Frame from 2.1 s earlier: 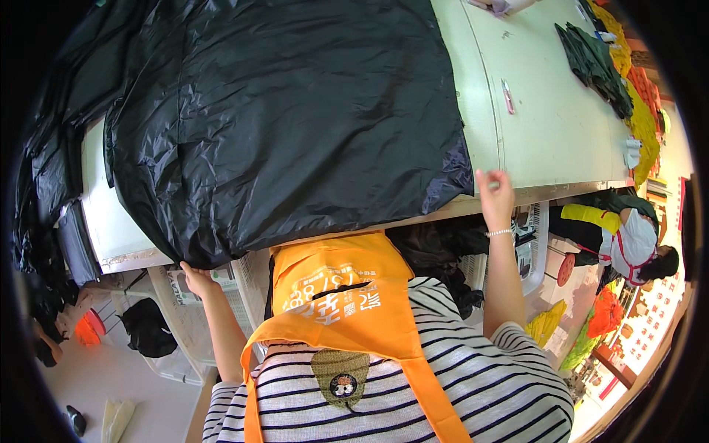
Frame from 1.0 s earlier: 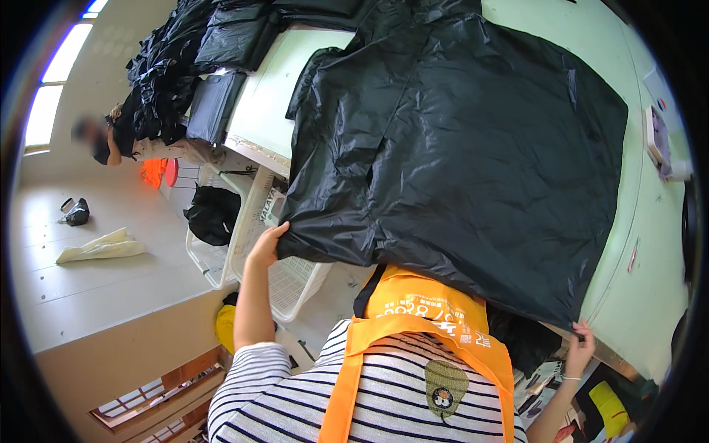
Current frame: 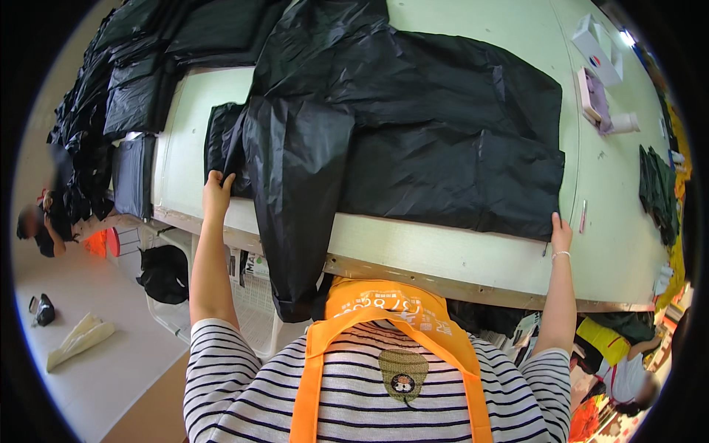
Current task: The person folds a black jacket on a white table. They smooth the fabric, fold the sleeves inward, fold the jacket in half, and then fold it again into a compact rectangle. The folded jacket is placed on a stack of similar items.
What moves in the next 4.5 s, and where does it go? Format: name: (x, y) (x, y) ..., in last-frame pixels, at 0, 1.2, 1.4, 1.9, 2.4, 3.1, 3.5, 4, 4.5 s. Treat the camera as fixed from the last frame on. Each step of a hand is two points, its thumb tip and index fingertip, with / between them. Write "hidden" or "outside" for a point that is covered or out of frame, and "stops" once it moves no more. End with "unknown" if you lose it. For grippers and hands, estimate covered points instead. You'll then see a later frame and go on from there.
black jacket: (382, 144) (414, 140) (430, 141) (434, 137) (409, 122) (421, 161) (389, 182) (342, 176) (335, 172)
left hand: (236, 172)/(225, 177) (227, 173)/(222, 163) (281, 163)/(280, 134) (381, 152)/(375, 116) (325, 34)/(286, 13) (228, 169)/(216, 148) (262, 217)/(247, 185) (278, 224)/(273, 196) (278, 227)/(269, 198)
right hand: (555, 215)/(555, 223) (526, 150)/(537, 141) (557, 184)/(563, 186) (554, 189)/(572, 177) (521, 85)/(513, 57) (540, 221)/(538, 189) (503, 245)/(506, 218) (359, 46)/(369, 40) (416, 47)/(427, 54)

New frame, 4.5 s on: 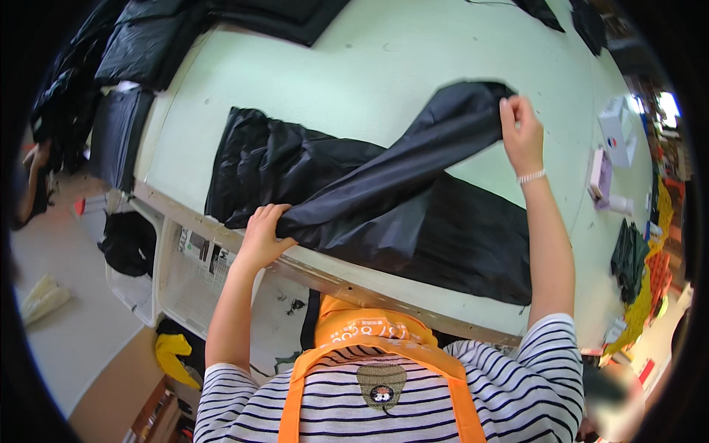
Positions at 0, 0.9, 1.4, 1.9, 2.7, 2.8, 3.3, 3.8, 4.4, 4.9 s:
black jacket: (382, 205) (410, 222) (395, 242) (405, 233) (459, 231) (450, 229) (465, 239) (477, 249) (487, 248) (527, 271)
left hand: (293, 241)/(289, 207) (286, 235)/(286, 207) (252, 181)/(248, 151) (257, 131)/(264, 120) (394, 241)/(409, 191) unknown
right hand: (501, 105)/(504, 114) (554, 209)/(551, 213) unknown

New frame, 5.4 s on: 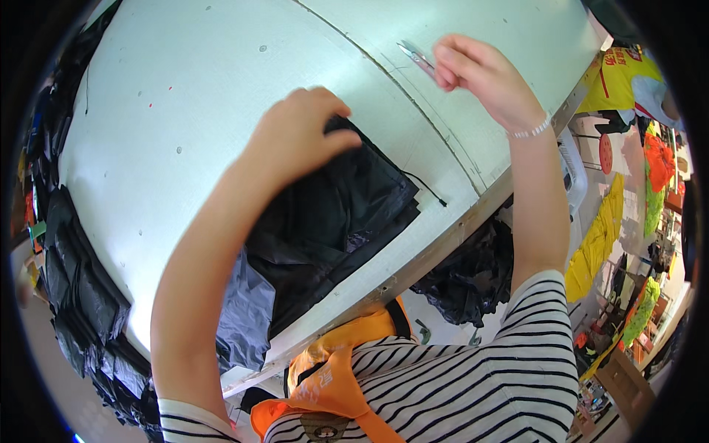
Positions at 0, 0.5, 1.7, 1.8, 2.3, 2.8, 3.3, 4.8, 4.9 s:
black jacket: (277, 238) (272, 231) (265, 236) (259, 243) (266, 246) (255, 276) (256, 267) (242, 288) (239, 295)
left hand: (347, 142)/(342, 116) (382, 185)/(392, 153) (389, 189)/(381, 142) (397, 193)/(391, 142) (223, 328)/(191, 323) (225, 319)/(197, 321) (234, 301)/(196, 303) (236, 301)/(198, 299) (231, 310)/(199, 306)
right hand: (436, 56)/(442, 75) (416, 194)/(422, 194) (431, 304)/(430, 300) (423, 337)/(427, 324) (401, 248)/(397, 241) (380, 162)/(383, 166) (315, 129)/(340, 135) (348, 158)/(358, 118) (356, 157)/(374, 118)

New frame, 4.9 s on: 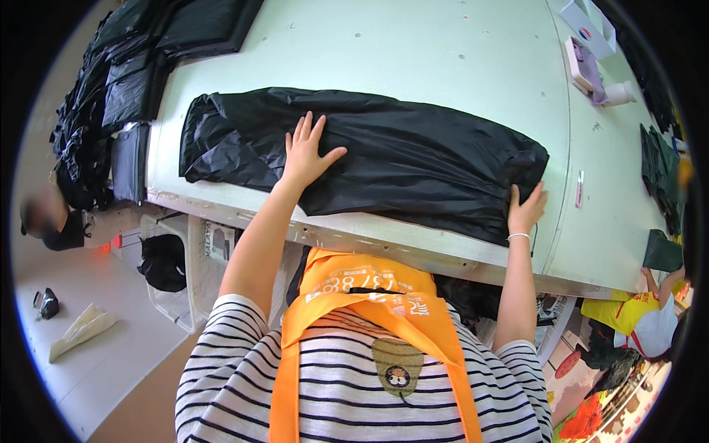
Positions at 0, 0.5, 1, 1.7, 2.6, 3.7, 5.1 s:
black jacket: (360, 155) (357, 154) (355, 152) (396, 160) (388, 156) (313, 146) hidden
left hand: (340, 154)/(320, 120) (316, 205)/(320, 165) (317, 179)/(317, 165) (373, 170)/(364, 132) (441, 193)/(442, 149) (341, 134)/(349, 141) unknown
right hand: (517, 186)/(544, 182) (367, 198)/(366, 169) (378, 181)/(363, 166) (480, 177)/(517, 161) (517, 200)/(519, 195) (398, 141)/(409, 114) (229, 17)/(235, 17)

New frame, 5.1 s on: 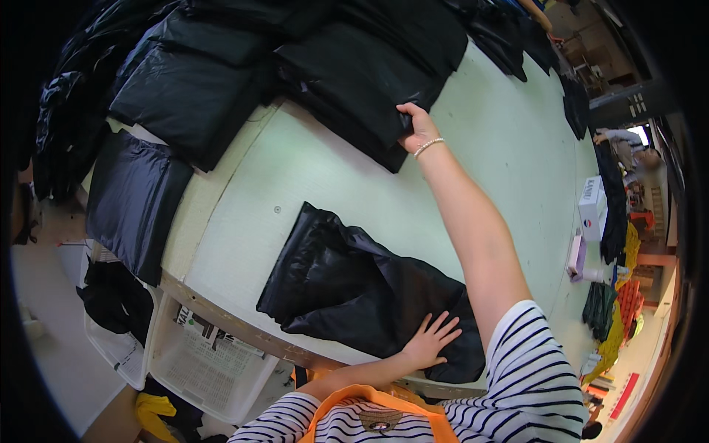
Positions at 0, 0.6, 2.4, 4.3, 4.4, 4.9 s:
black jacket: hidden (387, 305) (459, 331) (433, 349) stops
folded black pants: (354, 89) (470, 326) hidden hidden hidden hidden
right hand: (393, 105)/(390, 106) (491, 346)/(488, 330) (469, 346)/(467, 324) (472, 343)/(476, 330) (473, 343)/(473, 332) (469, 332)/(462, 332)

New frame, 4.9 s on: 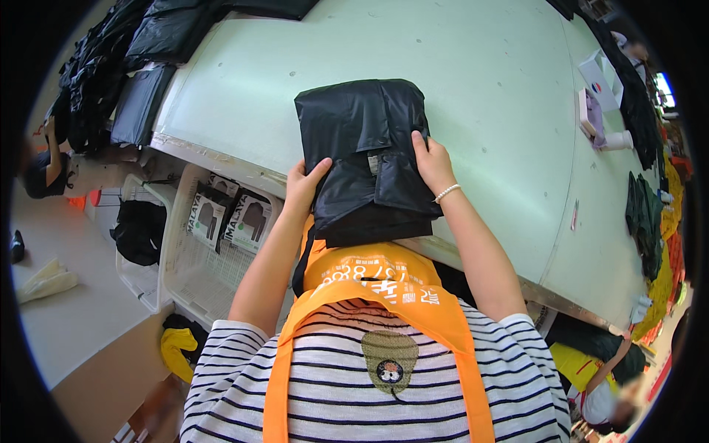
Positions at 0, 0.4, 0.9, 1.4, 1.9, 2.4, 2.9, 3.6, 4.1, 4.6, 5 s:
black jacket: (366, 155) (365, 161) (360, 162) (325, 95) (299, 89) (300, 88) (403, 151) (335, 175) (308, 156) (323, 143) (332, 197)
black zippered pouch: (141, 105) (141, 105) (141, 105) (141, 105) (141, 105) (139, 102) (251, 118) (289, 80) (325, 83) (333, 59) (286, 110)
left hand: (329, 160)/(327, 158) (336, 198)/(319, 191) (319, 199)/(316, 198) (307, 149)/(298, 139) (237, 119)/(237, 113) (165, 101)/(164, 92) (301, 160)/(310, 146) (306, 111)/(311, 107) (250, 126)/(265, 100) (270, 129)/(267, 138) (300, 211)/(293, 206)
right hand: (414, 135)/(418, 151) (419, 151)/(439, 152) (381, 188)/(427, 145) (291, 142)/(320, 117) (296, 136)/(308, 95) (297, 138)/(309, 96) (390, 174)/(400, 172) (333, 259)/(352, 226) (313, 198)/(329, 179) (327, 183)/(348, 169) (325, 178)/(339, 174)

